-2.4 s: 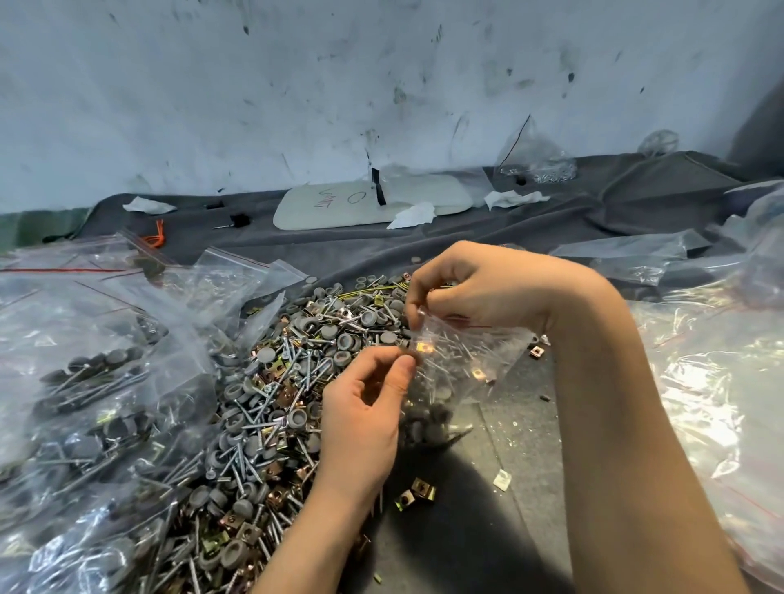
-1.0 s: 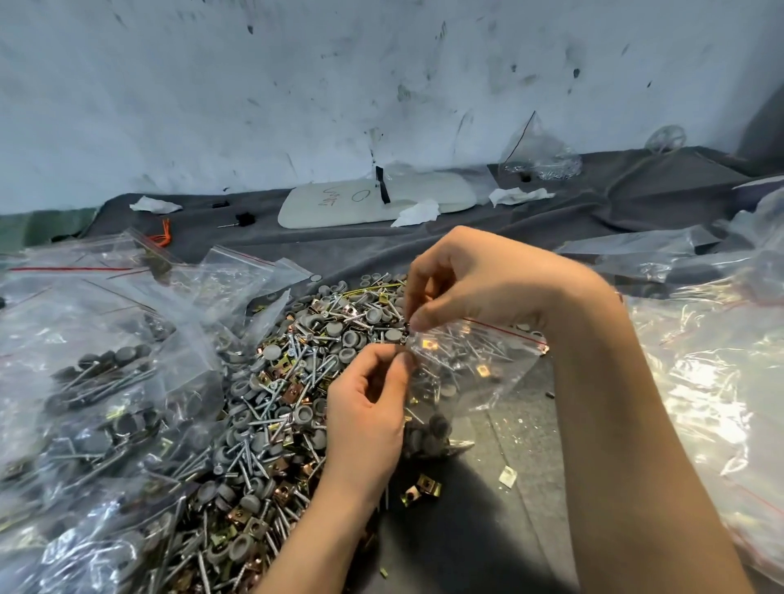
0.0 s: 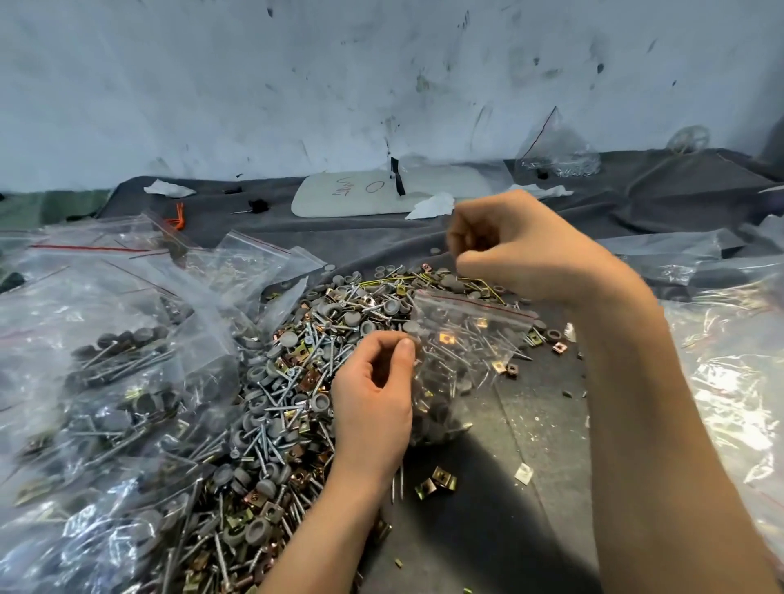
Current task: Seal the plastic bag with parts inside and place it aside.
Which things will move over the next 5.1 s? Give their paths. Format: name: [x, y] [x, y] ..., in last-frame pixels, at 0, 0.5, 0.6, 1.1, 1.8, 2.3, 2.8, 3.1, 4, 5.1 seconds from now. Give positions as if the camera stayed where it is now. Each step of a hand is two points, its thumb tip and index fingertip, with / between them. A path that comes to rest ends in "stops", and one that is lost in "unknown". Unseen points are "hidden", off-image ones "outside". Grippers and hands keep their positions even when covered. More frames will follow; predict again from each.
clear zip bag full of screws and grey caps: [456, 358] [453, 374] [450, 375] [439, 377] [454, 394] [427, 408] [437, 375] [439, 373] [427, 376] [417, 378]
left hand: [408, 340]/[421, 350] [408, 332]/[418, 329] [404, 331]/[417, 333] [390, 325]/[408, 330] [398, 317]/[394, 308] [401, 340]/[410, 350] [407, 324]/[411, 334] [403, 325]/[402, 340] [374, 320]/[385, 322] [389, 320]/[396, 325]
right hand: [460, 262]/[455, 264] [409, 323]/[419, 318] [402, 324]/[411, 322] [392, 320]/[401, 325] [358, 325]/[385, 321] [410, 343]/[420, 349] [371, 317]/[397, 322] [376, 303]/[392, 305] [399, 338]/[377, 296] [392, 332]/[396, 324]

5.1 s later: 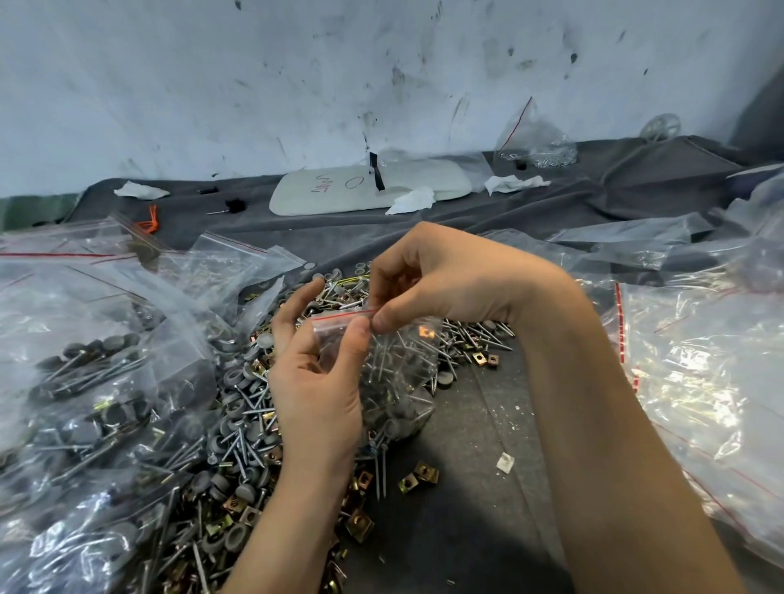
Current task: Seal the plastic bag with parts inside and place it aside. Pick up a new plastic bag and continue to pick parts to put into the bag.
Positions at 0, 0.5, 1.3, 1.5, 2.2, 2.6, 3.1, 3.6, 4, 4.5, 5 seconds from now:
clear zip bag full of screws and grey caps: [394, 374] [395, 372] [392, 371] [388, 369] [385, 369] [389, 367] [403, 364] [89, 281] [2, 397] stops
clear zip bag with red strip: hidden hidden hidden hidden hidden hidden hidden [604, 307] [604, 307] [586, 310] [584, 329]
left hand: [363, 316]/[371, 321] [368, 313]/[375, 311] [363, 320]/[358, 289] [352, 317]/[348, 291] [349, 317]/[338, 299] [351, 321]/[344, 303] [359, 316]/[388, 304] outside [231, 272]/[188, 215] [490, 391]/[509, 342] [493, 377]/[464, 318]
right hand: [368, 329]/[372, 321] [372, 319]/[370, 318] [373, 321]/[379, 316] [368, 322]/[376, 314] [391, 312]/[410, 307] [370, 311]/[378, 307] [397, 295]/[397, 295] unknown

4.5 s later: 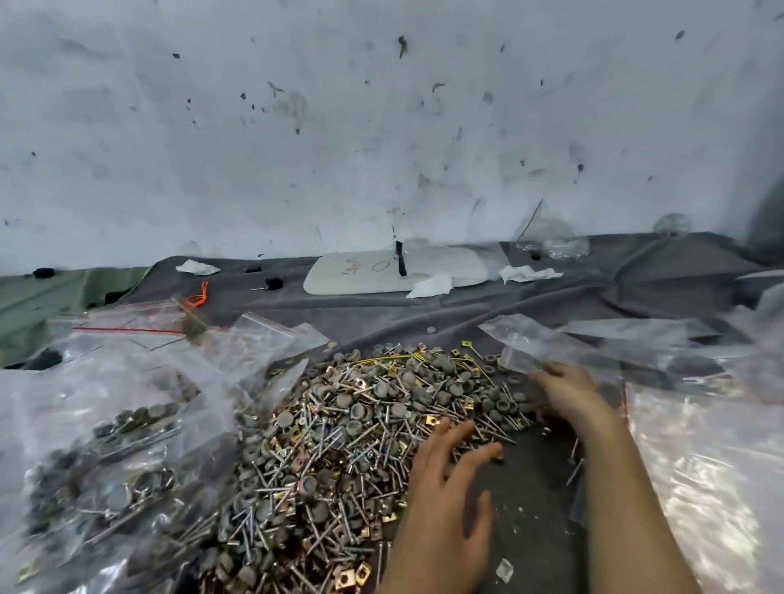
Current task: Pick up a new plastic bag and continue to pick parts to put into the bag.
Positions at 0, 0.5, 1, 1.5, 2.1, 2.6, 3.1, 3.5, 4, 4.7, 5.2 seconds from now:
clear zip bag with red strip: [588, 410] [538, 447] [517, 484] [497, 504] [460, 480] [481, 469] [500, 483] [489, 550] [500, 556] [502, 577] [493, 548]
silver screw: hidden hidden hidden hidden hidden hidden hidden hidden hidden [479, 466] outside
left hand: [488, 488]/[507, 440] [486, 475]/[465, 412] [466, 466]/[453, 453] [448, 448]/[449, 457] [438, 444]/[447, 436] [437, 436]/[438, 460] [437, 440]/[460, 452] [435, 441]/[449, 458] [446, 468]/[457, 483] [456, 478]/[463, 492] [431, 456]/[448, 461]
right hand: [525, 370]/[525, 369] [571, 303]/[571, 333] [511, 401]/[505, 378] [455, 435]/[444, 432] [448, 417]/[457, 419] [435, 405]/[443, 407] [543, 471]/[558, 480] [520, 406]/[535, 431] [512, 418]/[503, 406] [493, 437]/[460, 421] [472, 448]/[481, 430]

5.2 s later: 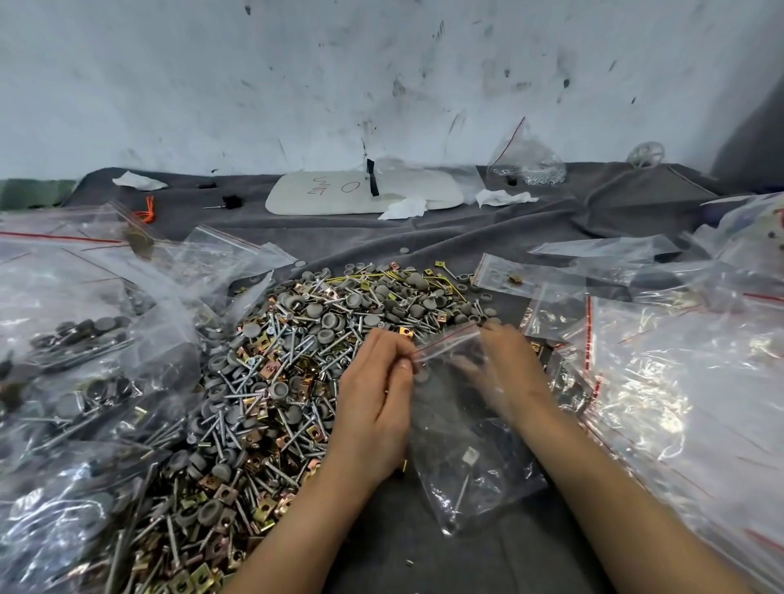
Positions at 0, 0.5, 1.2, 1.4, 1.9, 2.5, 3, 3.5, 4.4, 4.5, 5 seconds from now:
clear zip bag with red strip: [468, 429] [470, 430] [473, 429] [478, 435] [478, 420] [458, 408] [461, 410] [480, 429] [435, 412] [421, 404] [424, 404]
silver screw: [461, 496] [462, 497] [465, 497] [473, 489] [473, 484] [457, 474] [458, 477] hidden hidden hidden hidden
silver screw: hidden hidden [477, 321] [461, 320] [484, 464] [458, 458] [462, 459] hidden hidden hidden hidden
silver screw: hidden hidden hidden hidden hidden hidden [494, 339] [473, 304] hidden hidden hidden
left hand: [405, 358]/[421, 363] [407, 359]/[421, 364] [411, 362]/[424, 367] [433, 378]/[441, 383] [425, 363]/[435, 368] [403, 352]/[417, 354] [403, 354]/[418, 355] [426, 371]/[439, 374] [379, 348]/[398, 347] [360, 343]/[381, 343] [362, 344]/[382, 345]
right hand: [443, 357]/[452, 342] [472, 341]/[476, 329] [484, 320]/[471, 307] [471, 318]/[466, 302] [486, 309]/[473, 298] [477, 354]/[470, 344] [487, 363]/[488, 350] [475, 305]/[464, 284] [416, 380]/[421, 345] [421, 368]/[432, 349] [438, 338]/[442, 337]

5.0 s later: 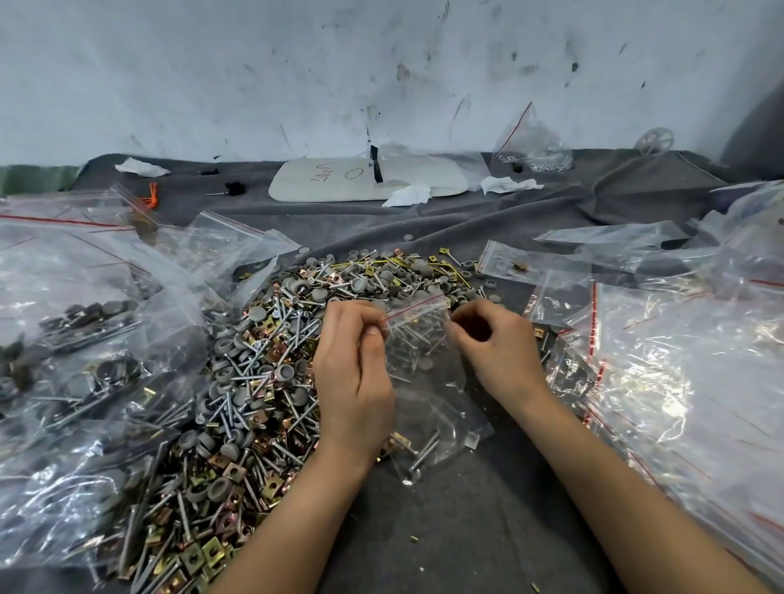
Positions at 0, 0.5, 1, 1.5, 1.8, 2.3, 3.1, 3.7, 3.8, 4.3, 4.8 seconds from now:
clear zip bag with red strip: [429, 386] [460, 417] [420, 356] [407, 348] [395, 340] [405, 346] [420, 350] [448, 354] [429, 351] [418, 356] [458, 363]
silver screw: hidden hidden hidden hidden hidden hidden [482, 285] [466, 303] hidden hidden hidden
silver screw: hidden hidden hidden hidden hidden hidden hidden hidden hidden [453, 322] [472, 282]
left hand: [367, 327]/[387, 328] [420, 346]/[431, 347] [367, 304]/[379, 297] [338, 297]/[349, 289] [346, 299]/[357, 292] [351, 303]/[363, 297] [381, 313]/[395, 309] [415, 329]/[427, 323] [389, 321]/[400, 312] [368, 315]/[380, 306] [436, 347]/[441, 338]
right hand: [443, 323]/[447, 322] [456, 311]/[447, 293] [429, 398]/[412, 396] [426, 347]/[413, 373] [426, 360]/[424, 349] [447, 341]/[440, 332] [481, 297]/[478, 277] [504, 268]/[490, 269] [487, 278]/[482, 270] [437, 345]/[435, 334] [498, 274]/[494, 270]

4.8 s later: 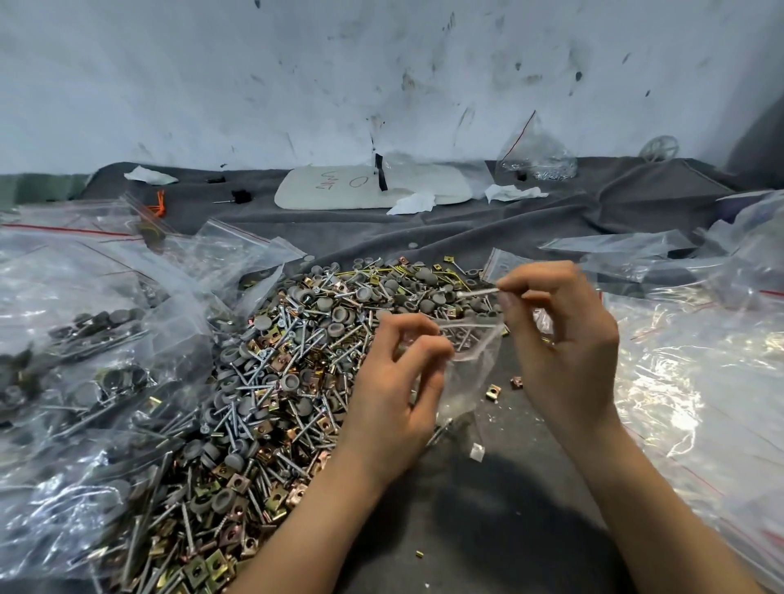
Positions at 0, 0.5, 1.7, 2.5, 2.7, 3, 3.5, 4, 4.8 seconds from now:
clear zip bag with red strip: [463, 374] [442, 366] [471, 375] [456, 361] [463, 365] [467, 371] stops
silver screw: [478, 293] [447, 388] hidden hidden hidden hidden hidden hidden hidden
square brass clip nut: [492, 393] [492, 393] [478, 320] hidden hidden hidden hidden hidden hidden
square copper-coloured clip nut: [517, 382] [517, 382] [517, 382] [502, 363] [513, 298] [469, 326] [458, 333] [447, 343] [473, 325]
left hand: [441, 358]/[446, 348] [398, 330]/[411, 322] [453, 371]/[456, 361] [428, 350]/[432, 342] [437, 357]/[440, 348] [450, 363]/[453, 355] [442, 353]/[443, 342] [437, 347]/[443, 341] [447, 355]/[446, 352]
right hand: [504, 285]/[499, 282] [504, 298]/[488, 294] [481, 317]/[482, 306] [497, 359]/[495, 362] [517, 292]/[511, 288] [474, 320]/[467, 309] [464, 332]/[476, 311] [456, 346]/[451, 320] [476, 330]/[472, 319]

